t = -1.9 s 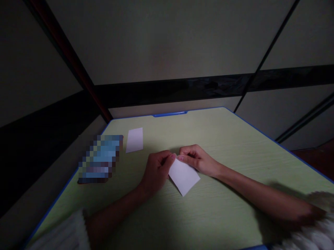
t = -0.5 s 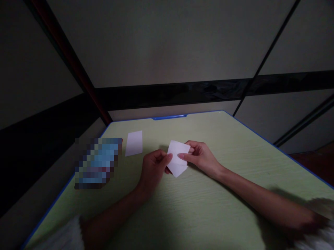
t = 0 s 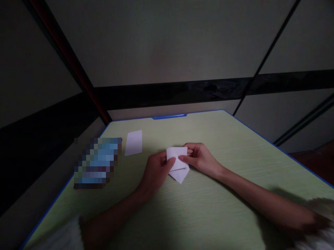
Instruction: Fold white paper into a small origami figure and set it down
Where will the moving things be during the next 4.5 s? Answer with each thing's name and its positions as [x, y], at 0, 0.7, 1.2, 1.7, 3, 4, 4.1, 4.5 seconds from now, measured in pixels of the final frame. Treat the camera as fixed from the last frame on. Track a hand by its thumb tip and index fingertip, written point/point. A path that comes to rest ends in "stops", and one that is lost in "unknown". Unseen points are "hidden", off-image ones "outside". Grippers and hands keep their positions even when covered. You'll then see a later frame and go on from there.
white folded paper: [178, 163] [178, 157] [178, 157] [181, 160] [180, 151] [179, 153] [179, 153] [179, 160]
left hand: [177, 158]/[180, 158] [172, 156]/[173, 164] [176, 158]/[179, 150] [174, 159]/[186, 155] [175, 157]/[173, 152] [170, 152]/[171, 158] [169, 152]/[171, 158] [179, 156]/[181, 165]
right hand: [177, 162]/[182, 158] [183, 152]/[183, 149] [181, 152]/[185, 150] [182, 148]/[185, 149] [182, 147]/[182, 151] [183, 146]/[190, 152] [183, 147]/[189, 152] [179, 154]/[188, 157]

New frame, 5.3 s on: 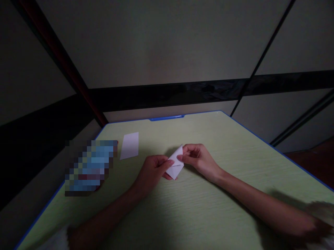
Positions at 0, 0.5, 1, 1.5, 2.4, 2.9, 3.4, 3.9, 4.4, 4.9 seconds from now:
white folded paper: [175, 164] [177, 165] [178, 167] [179, 167] [180, 173] [180, 174] [178, 172] [175, 177] stops
left hand: [176, 161]/[178, 166] [178, 163]/[178, 169] [178, 165]/[179, 172] [178, 165]/[178, 173] [181, 171]/[177, 181] [182, 171]/[177, 180] [179, 168]/[172, 178] [178, 165]/[170, 176] stops
right hand: [176, 159]/[182, 159] [179, 151]/[179, 147] [179, 150]/[181, 151] [180, 150]/[182, 151] [181, 155]/[182, 155] [182, 155]/[184, 157] [177, 153]/[180, 155] [172, 158]/[176, 160] stops

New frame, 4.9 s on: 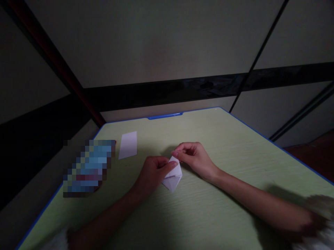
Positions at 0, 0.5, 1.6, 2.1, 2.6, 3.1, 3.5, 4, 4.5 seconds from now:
white folded paper: [173, 175] [173, 176] [173, 174] [178, 165] [180, 159] [171, 157] [176, 172] [162, 159] [161, 158]
left hand: [178, 162]/[170, 174] [176, 163]/[170, 174] [174, 159]/[169, 172] [173, 161]/[170, 173] [169, 159]/[173, 171] [166, 152]/[168, 161] [171, 158]/[167, 171] [154, 149]/[154, 160] [152, 148]/[154, 159]
right hand: [172, 154]/[175, 158] [167, 162]/[175, 161] [172, 152]/[178, 162] [179, 144]/[183, 154] [186, 138]/[188, 148] [179, 145]/[182, 151] [173, 164]/[179, 169] [177, 156]/[178, 160] [177, 156]/[177, 159]

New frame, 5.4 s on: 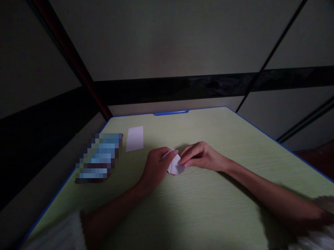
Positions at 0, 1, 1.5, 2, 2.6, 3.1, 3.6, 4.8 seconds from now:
white folded paper: [176, 164] [179, 158] [177, 160] [175, 155] [177, 161] [177, 162] [179, 170] [176, 158]
left hand: [177, 151]/[175, 163] [179, 156]/[179, 162] [179, 152]/[179, 162] [175, 148]/[174, 160] [178, 153]/[175, 162] [177, 151]/[173, 160] [182, 155]/[173, 168] [172, 147]/[168, 158]
right hand: [184, 167]/[179, 166] [179, 153]/[186, 157] [180, 154]/[185, 158] [177, 151]/[183, 161] [178, 156]/[188, 165] [176, 156]/[188, 164] [177, 161]/[185, 169] [188, 149]/[191, 155]

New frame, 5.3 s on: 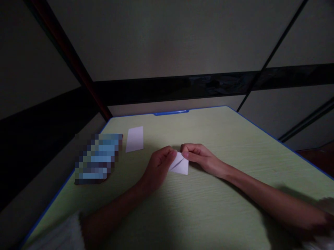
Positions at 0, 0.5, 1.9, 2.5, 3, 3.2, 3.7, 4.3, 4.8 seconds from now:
white folded paper: [180, 163] [186, 173] [189, 166] [189, 164] [181, 162] [181, 159] [180, 161] [178, 160] [180, 158]
left hand: [177, 152]/[170, 163] [181, 162]/[173, 172] [182, 164]/[181, 163] [179, 161]/[184, 155] [181, 156]/[177, 161] [178, 154]/[174, 162] [183, 155]/[177, 159] [176, 150]/[176, 161] [179, 153]/[173, 148]
right hand: [182, 153]/[189, 160] [184, 159]/[191, 166] [184, 154]/[190, 159] [185, 153]/[190, 157] [183, 153]/[187, 159] [182, 161]/[182, 160] [179, 166]/[180, 165] [181, 169]/[182, 166] [182, 160]/[187, 161]

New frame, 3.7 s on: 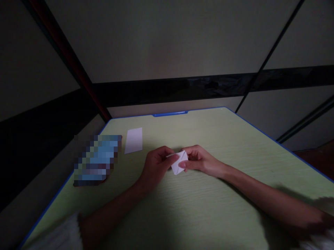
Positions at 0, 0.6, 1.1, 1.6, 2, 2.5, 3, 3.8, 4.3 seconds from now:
white folded paper: [179, 162] [177, 161] [179, 159] [180, 157] [173, 147] [171, 148] [169, 146] [170, 147] [173, 144]
left hand: [182, 156]/[176, 160] [175, 151]/[175, 162] [178, 154]/[172, 149] [181, 157]/[177, 153] [174, 152]/[169, 144] [173, 149]/[171, 151] [171, 148]/[170, 146] [171, 147]/[171, 146] [167, 143]/[164, 143]
right hand: [178, 166]/[179, 166] [180, 170]/[181, 167] [181, 160]/[186, 161] [180, 157]/[185, 158] [181, 151]/[183, 151] [181, 158]/[181, 151] [178, 158]/[180, 156] [180, 158]/[182, 157] [189, 138]/[190, 144]

